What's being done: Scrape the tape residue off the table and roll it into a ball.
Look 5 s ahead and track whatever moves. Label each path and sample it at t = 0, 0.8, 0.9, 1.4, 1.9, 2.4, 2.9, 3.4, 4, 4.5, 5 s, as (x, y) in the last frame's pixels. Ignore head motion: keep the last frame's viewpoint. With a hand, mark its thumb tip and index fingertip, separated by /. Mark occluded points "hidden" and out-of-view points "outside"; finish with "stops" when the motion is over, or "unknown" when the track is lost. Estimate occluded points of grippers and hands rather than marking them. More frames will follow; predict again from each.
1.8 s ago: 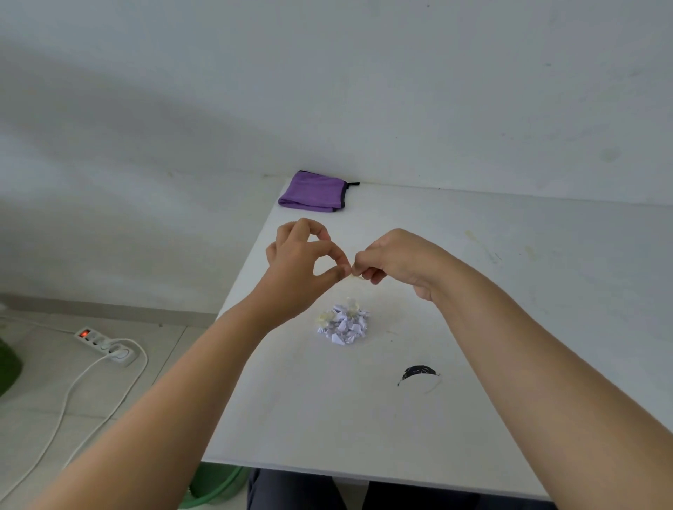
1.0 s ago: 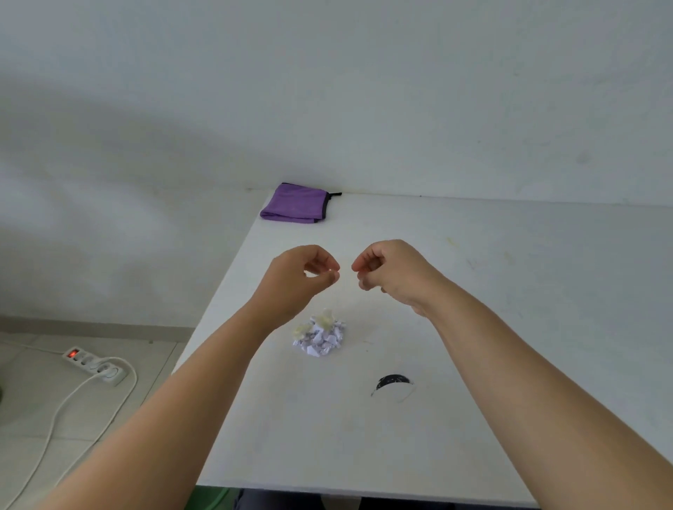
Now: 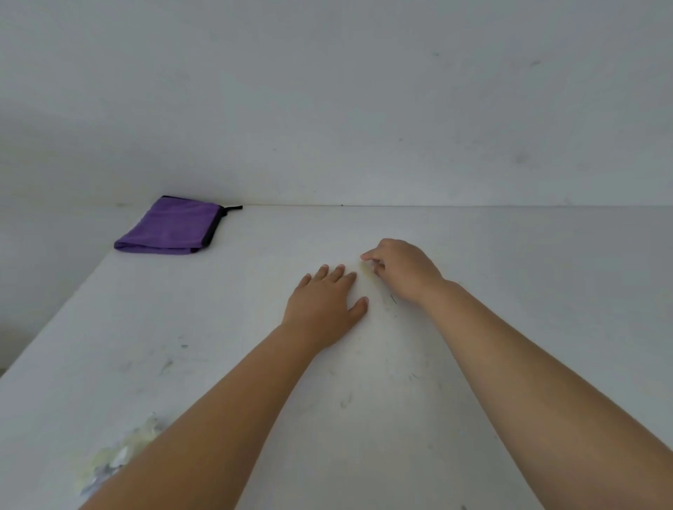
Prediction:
yellowish tape piece: (367, 266) (368, 271) (368, 271) (367, 269) (368, 269) (378, 275) (393, 271) (349, 295) (279, 293) (197, 299) (150, 314)
left hand: (365, 293)/(354, 264) (366, 292)/(356, 264) (366, 292)/(356, 264) (366, 292)/(355, 265) (366, 291)/(355, 265) (366, 298)/(353, 265) (364, 281)/(382, 259) (344, 292)/(343, 302) (269, 287)/(265, 291) (180, 294)/(184, 287) (140, 308)/(141, 305)
right hand: (375, 260)/(361, 257) (374, 261)/(362, 265) (374, 262)/(362, 266) (371, 261)/(364, 254) (377, 258)/(367, 258) (394, 266)/(379, 274) (398, 257)/(392, 273) (353, 283)/(356, 284) (286, 292)/(295, 285) (205, 303)/(208, 295) (156, 320)/(156, 310)

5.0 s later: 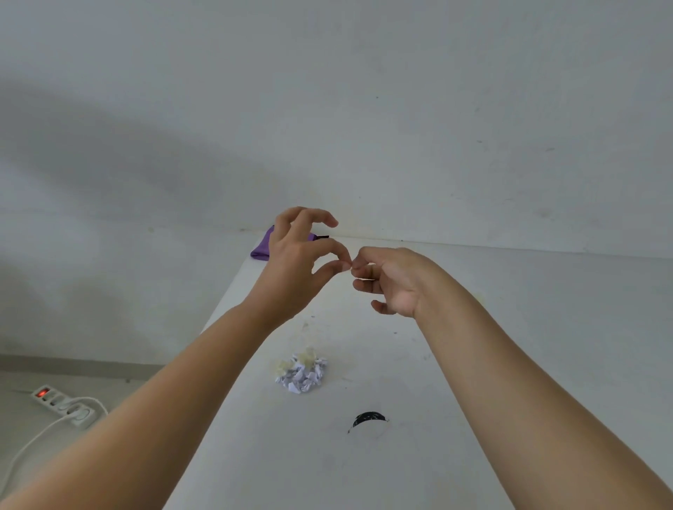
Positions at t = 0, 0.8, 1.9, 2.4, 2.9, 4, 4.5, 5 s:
yellowish tape piece: (351, 267) (315, 292) (324, 337) (333, 332) (304, 354) hidden hidden hidden
left hand: (347, 264)/(346, 262) (318, 282)/(314, 280) (303, 329)/(307, 332) (332, 322)/(330, 329) (302, 342)/(295, 336) (481, 309)/(466, 294) stops
right hand: (353, 270)/(353, 266) (320, 283)/(320, 288) (332, 332)/(320, 329) (335, 329)/(337, 323) (314, 332)/(307, 327) (500, 303)/(492, 296) (496, 294)/(479, 298) (485, 295)/(474, 295)

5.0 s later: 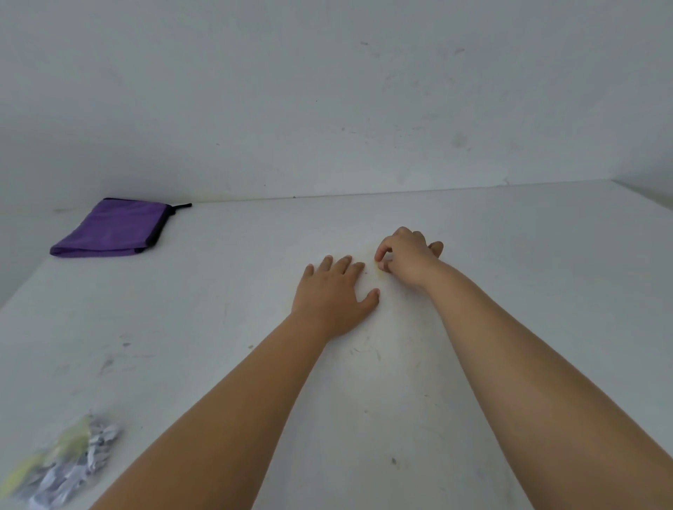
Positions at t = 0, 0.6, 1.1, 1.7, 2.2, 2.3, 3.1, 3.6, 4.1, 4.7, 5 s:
yellowish tape wad: (381, 268) (380, 268) (381, 269) (380, 267) (393, 258) (392, 258) (217, 314) (118, 340) (80, 350) (39, 380) (38, 402)
left hand: (376, 287)/(361, 258) (376, 287)/(361, 258) (376, 287)/(361, 259) (375, 288)/(361, 259) (372, 278)/(361, 246) (370, 275)/(363, 248) (212, 304)/(215, 305) (115, 335)/(123, 341) (66, 350)/(69, 356) (21, 364)/(24, 361) (28, 386)/(22, 385)
right hand: (386, 261)/(373, 262) (383, 261)/(374, 260) (382, 258)/(373, 255) (394, 252)/(379, 264) (408, 247)/(394, 259) (403, 248)/(393, 258) (218, 308)/(227, 310) (114, 332)/(117, 323) (70, 348)/(108, 294) (28, 391)/(25, 385) (31, 411)/(20, 406)

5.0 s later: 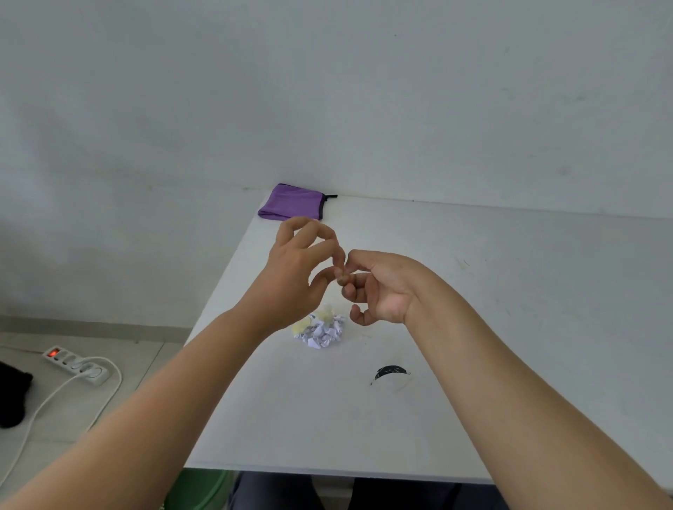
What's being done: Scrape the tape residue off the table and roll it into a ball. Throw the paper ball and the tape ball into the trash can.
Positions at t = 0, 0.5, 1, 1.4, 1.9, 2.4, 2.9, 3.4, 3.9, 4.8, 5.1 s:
yellowish tape wad: (343, 277) (337, 273) (342, 285) (345, 288) (335, 297) (325, 311) (326, 323) (339, 331) stops
left hand: (334, 268)/(337, 265) (334, 268)/(336, 274) (340, 275)/(341, 280) (343, 276)/(341, 272) (333, 294)/(330, 290) (277, 312)/(290, 303) (288, 310)/(297, 289) (269, 338)/(283, 317) (272, 347)/(284, 321) (270, 346)/(283, 318) (269, 342)/(285, 307)
right hand: (343, 279)/(341, 274) (339, 271)/(336, 273) (338, 281)/(347, 288) (346, 280)/(347, 288) (335, 298)/(332, 294) (324, 298)/(317, 298) (324, 297)/(315, 296) (340, 311)/(335, 303) (340, 324)/(340, 302) (335, 346)/(346, 328) (325, 336)/(347, 319)

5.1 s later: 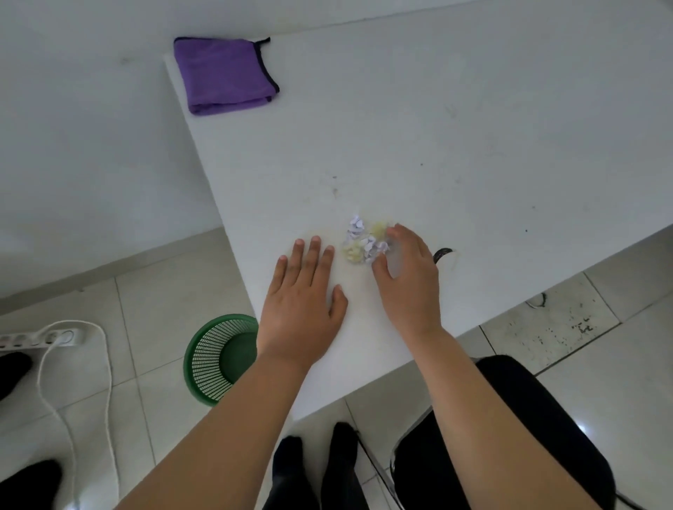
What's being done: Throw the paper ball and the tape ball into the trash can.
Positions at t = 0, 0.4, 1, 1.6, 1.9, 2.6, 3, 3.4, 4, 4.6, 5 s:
crumpled white paper scraps: (367, 241) (367, 241) (353, 250) (364, 240) (331, 241) (327, 248) (299, 253) (287, 263) (321, 247) (306, 246) (281, 257)
yellowish tape wad: (379, 230) (379, 230) (366, 233) (352, 236) (324, 240) (330, 247) (302, 252) (290, 261) (325, 251) (308, 252) (285, 263)
left hand: (339, 283)/(326, 239) (329, 297)/(319, 249) (327, 297)/(316, 247) (299, 238)/(323, 224) (309, 224)/(336, 227) (316, 231)/(342, 222) (286, 236)/(312, 225) (273, 246)/(299, 235) (309, 237)/(335, 229) (297, 233)/(319, 224) (273, 242)/(296, 233)
right hand: (379, 252)/(389, 226) (363, 258)/(374, 222) (351, 269)/(344, 232) (351, 248)/(343, 235) (334, 253)/(312, 229) (400, 224)/(374, 199) (376, 268)/(348, 233) (345, 258)/(328, 244) (336, 237)/(317, 230) (381, 223)/(348, 202) (386, 249)/(351, 231)

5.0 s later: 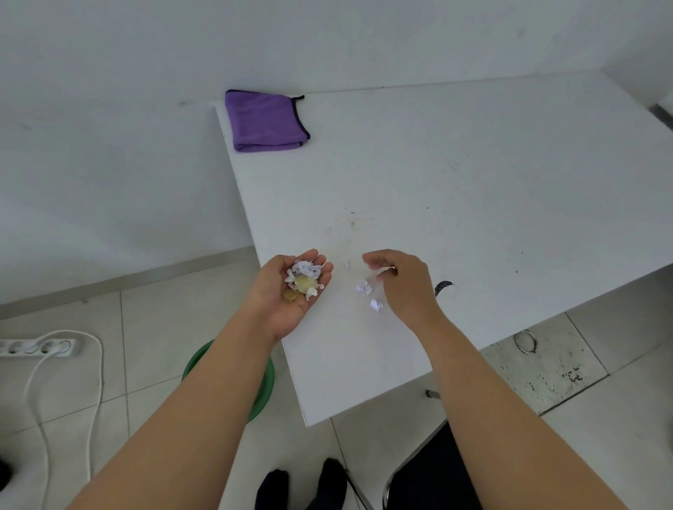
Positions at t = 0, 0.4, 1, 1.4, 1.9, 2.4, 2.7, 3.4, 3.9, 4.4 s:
crumpled white paper scraps: (304, 277) (310, 281) (315, 288) (306, 284) (285, 284) (264, 302) (275, 308) (272, 305) (174, 345) (201, 383)
yellowish tape wad: (304, 283) (309, 286) (315, 295) (307, 290) (286, 291) (264, 308) (275, 316) (270, 313) (181, 347) (201, 385)
left hand: (300, 262)/(321, 256) (306, 264)/(328, 260) (311, 273)/(333, 269) (303, 268)/(325, 263) (280, 269)/(302, 263) (259, 287)/(280, 278) (269, 293)/(291, 285) (266, 289)/(287, 281) (179, 325)/(195, 317) (200, 374)/(213, 367)
right hand: (396, 276)/(367, 258) (378, 287)/(347, 277) (401, 299)/(369, 271) (379, 300)/(353, 275) (376, 296)/(358, 302) (369, 295)/(362, 289) (365, 300)/(350, 299) (369, 296)/(374, 286) (176, 354)/(172, 345) (205, 386)/(208, 375)

